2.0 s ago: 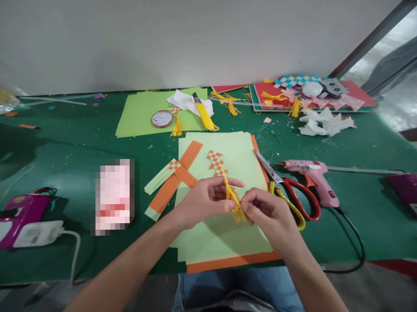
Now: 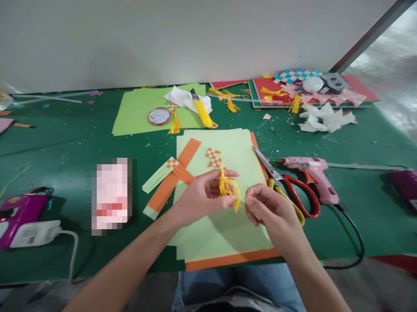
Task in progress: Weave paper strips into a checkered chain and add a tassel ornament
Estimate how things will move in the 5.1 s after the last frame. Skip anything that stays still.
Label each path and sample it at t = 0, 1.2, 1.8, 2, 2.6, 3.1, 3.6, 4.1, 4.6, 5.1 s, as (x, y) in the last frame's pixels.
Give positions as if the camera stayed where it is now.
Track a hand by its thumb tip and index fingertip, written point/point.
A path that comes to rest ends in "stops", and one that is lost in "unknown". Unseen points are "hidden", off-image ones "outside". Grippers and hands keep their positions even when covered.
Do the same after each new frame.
yellow tassel with cord loop: (227, 189) (222, 186) (197, 172) (196, 175) (215, 178) stops
left hand: (235, 199)/(238, 176) (229, 195)/(235, 178) (199, 180)/(208, 163) (194, 176)/(204, 163) (221, 184)/(227, 167) (218, 184)/(222, 169) (221, 182)/(218, 166) stops
right hand: (246, 195)/(248, 205) (245, 180)/(246, 193) (207, 176)/(213, 187) (208, 177)/(214, 188) (229, 188)/(229, 196) (227, 190)/(226, 194) (233, 187)/(233, 192) (230, 188)/(227, 185) (233, 189)/(231, 191) (227, 188)/(224, 190)

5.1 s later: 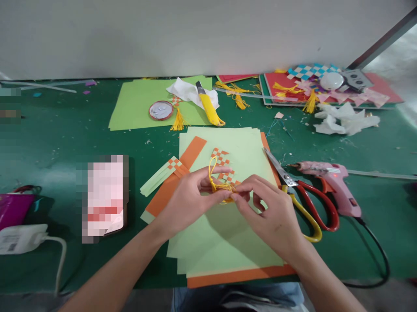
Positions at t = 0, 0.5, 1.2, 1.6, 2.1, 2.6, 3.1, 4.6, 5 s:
left hand: (233, 191)/(231, 170) (236, 194)/(233, 173) (225, 190)/(230, 171) (227, 192)/(232, 172) (227, 200)/(234, 174) (232, 191)/(231, 180) (232, 189)/(231, 178) (230, 185)/(234, 176) (230, 189)/(234, 185)
right hand: (237, 195)/(234, 197) (242, 195)/(241, 198) (250, 186)/(246, 190) (236, 191)/(240, 201) (248, 186)/(248, 195) (280, 182)/(277, 176) (242, 193)/(237, 200) (236, 195)/(243, 203) (250, 186)/(257, 194)

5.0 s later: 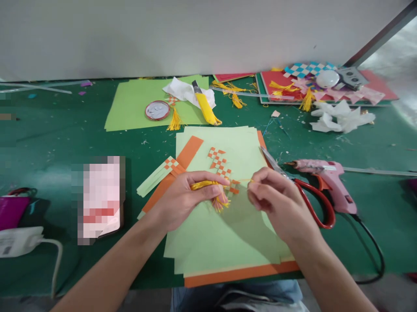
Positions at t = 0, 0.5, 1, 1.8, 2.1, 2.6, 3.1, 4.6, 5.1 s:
yellow tassel with cord loop: (212, 185) (223, 177) (223, 180) (225, 180) (228, 183) (227, 183) (237, 193) (230, 202) (230, 204)
left hand: (225, 188)/(229, 185) (225, 189)/(224, 189) (228, 196)/(228, 201) (231, 195)/(229, 202) (232, 196)/(230, 203) (231, 195)/(230, 203) (242, 205)/(236, 200) (229, 193)/(229, 199) (230, 194)/(229, 201)
right hand: (245, 185)/(253, 193) (238, 192)/(242, 201) (235, 190)/(238, 202) (235, 198)/(235, 203) (244, 182)/(244, 189) (235, 195)/(234, 202) (240, 190)/(244, 202) (232, 194)/(234, 197) (235, 191)/(236, 197)

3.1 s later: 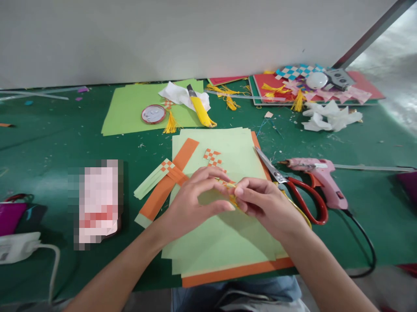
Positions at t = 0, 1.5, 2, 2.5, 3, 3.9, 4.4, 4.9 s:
yellow tassel with cord loop: (231, 192) (224, 201) (225, 203) (225, 203) (225, 201) (224, 196) stops
left hand: (235, 204)/(230, 199) (223, 192)/(223, 199) (225, 194)/(224, 200) (224, 195)/(223, 201) (221, 193)/(220, 198) (221, 195)/(225, 198) stops
right hand: (233, 189)/(238, 201) (226, 193)/(228, 196) (229, 191)/(231, 197) (230, 193)/(231, 198) (235, 197)/(236, 200) (233, 196)/(236, 199) (232, 198)/(233, 200) (233, 189)/(228, 194)

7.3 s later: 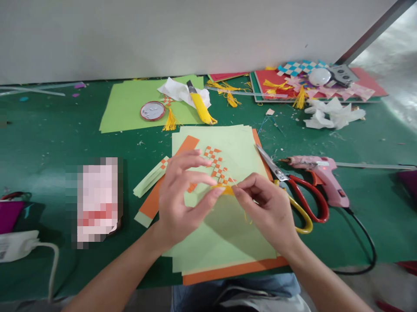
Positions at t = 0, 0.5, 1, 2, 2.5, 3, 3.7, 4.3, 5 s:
yellow tassel with cord loop: (227, 190) (226, 193) (224, 189) (228, 192) (235, 192) (237, 196) (236, 198) (238, 201) (237, 202)
scissors with red and yellow handles: (290, 184) (290, 184) (290, 184) (290, 184) (290, 184) (295, 197) (323, 225) (295, 211) (300, 215)
left hand: (216, 185)/(215, 183) (223, 187)/(228, 189) (221, 190)/(229, 185) (226, 191)/(225, 193) (226, 194)/(228, 195) (228, 195)/(232, 195) (228, 195)/(232, 196) (228, 196)/(232, 198) (224, 193)/(230, 174)
right hand: (235, 190)/(240, 199) (231, 196)/(230, 198) (237, 195)/(235, 200) (238, 195)/(235, 198) (295, 203)/(302, 191) (296, 210)/(302, 191) (329, 222)/(320, 197) (303, 215)/(290, 192) (303, 222)/(304, 202)

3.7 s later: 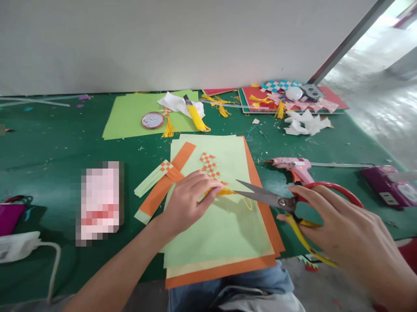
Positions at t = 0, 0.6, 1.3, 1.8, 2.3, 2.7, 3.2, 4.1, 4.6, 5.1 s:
yellow tassel with cord loop: (227, 192) (228, 194) (227, 195) (227, 195) (238, 195) (239, 197) (260, 211) (240, 213) (236, 225) (244, 205)
scissors with red and yellow handles: (296, 211) (275, 201) (283, 208) (284, 203) stops
left hand: (220, 189)/(223, 190) (219, 189)/(223, 191) (216, 186)/(221, 171) (253, 263)/(255, 269) (232, 196)/(234, 197) (231, 194)/(232, 199) (253, 208)/(249, 217) (243, 212)/(246, 215) (237, 223)/(237, 251) (243, 207)/(250, 225)
right hand: (303, 209)/(295, 189) (283, 204)/(272, 186) (287, 214)/(287, 197) (277, 265)/(260, 267) unknown

